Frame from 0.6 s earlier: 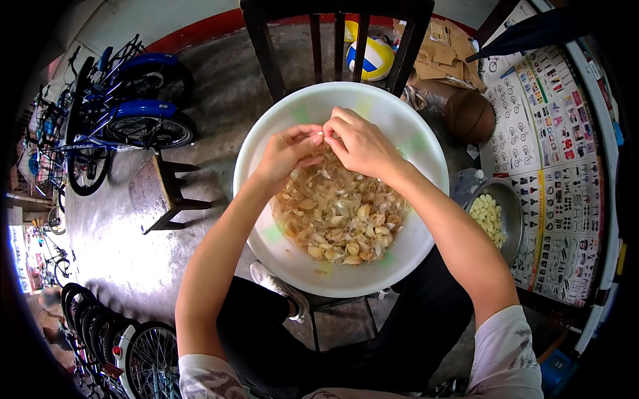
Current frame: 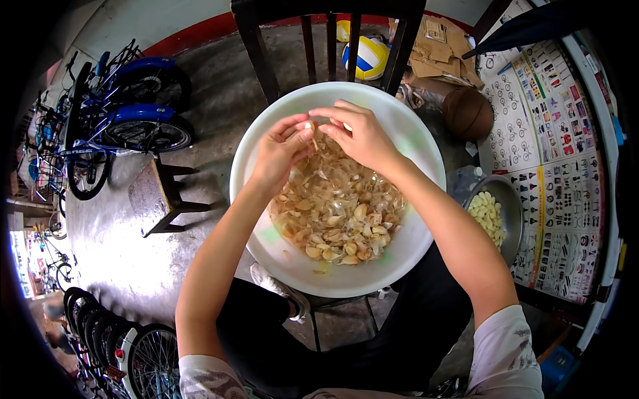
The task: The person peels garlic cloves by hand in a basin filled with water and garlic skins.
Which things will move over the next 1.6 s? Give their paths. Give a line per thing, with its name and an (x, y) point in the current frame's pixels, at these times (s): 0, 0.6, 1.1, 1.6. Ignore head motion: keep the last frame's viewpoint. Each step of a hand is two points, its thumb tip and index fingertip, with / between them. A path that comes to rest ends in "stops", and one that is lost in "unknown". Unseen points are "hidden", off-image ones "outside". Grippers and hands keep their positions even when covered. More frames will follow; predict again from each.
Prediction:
left hand: (305, 128)/(306, 117) (316, 138)/(315, 125) (307, 129)/(309, 113) (313, 133)/(316, 119)
right hand: (323, 134)/(314, 121) (329, 139)/(325, 135) (329, 131)/(322, 120) (325, 135)/(326, 129)

